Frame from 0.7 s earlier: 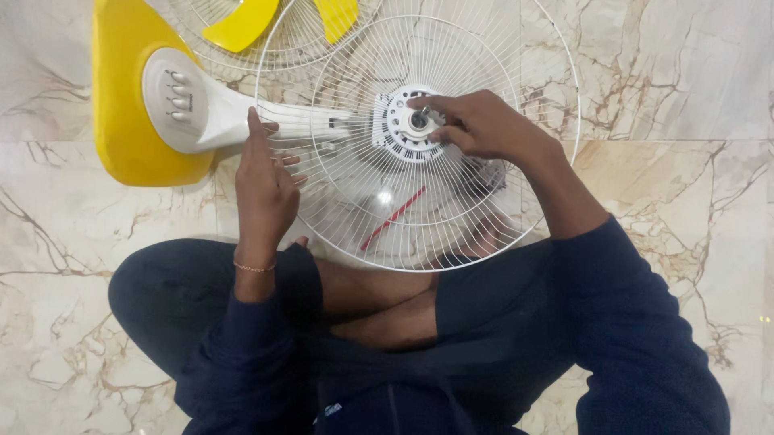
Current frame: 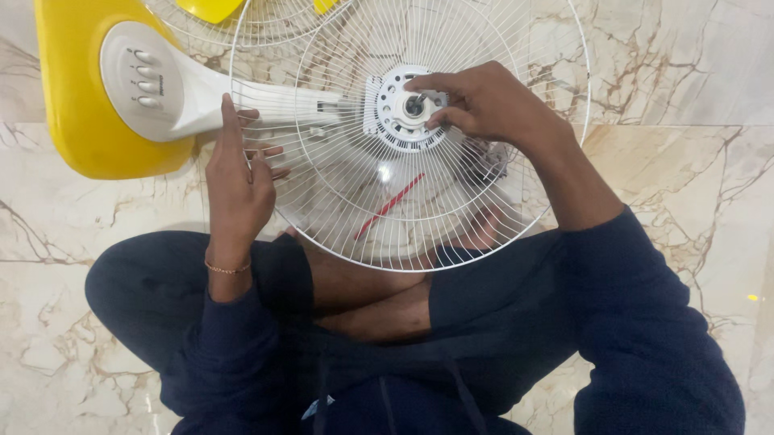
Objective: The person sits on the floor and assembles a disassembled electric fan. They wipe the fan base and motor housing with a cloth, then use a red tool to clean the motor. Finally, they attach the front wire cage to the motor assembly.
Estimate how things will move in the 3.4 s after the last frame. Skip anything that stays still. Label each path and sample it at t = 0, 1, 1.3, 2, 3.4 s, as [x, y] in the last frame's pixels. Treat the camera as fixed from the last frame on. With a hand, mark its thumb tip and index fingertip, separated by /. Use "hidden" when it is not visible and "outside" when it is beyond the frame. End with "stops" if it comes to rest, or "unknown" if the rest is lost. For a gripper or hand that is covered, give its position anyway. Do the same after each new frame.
white plastic lock nut: [415, 108] [411, 89] [413, 97] [413, 113] [412, 106]
left hand: [252, 156]/[221, 91] [261, 154]/[211, 94] [271, 170]/[233, 102] [264, 167]/[237, 97] [264, 161]/[238, 98]
right hand: [433, 123]/[410, 85] [422, 105]/[425, 64] [430, 109]/[407, 72] [435, 114]/[394, 94] [422, 128]/[425, 86]

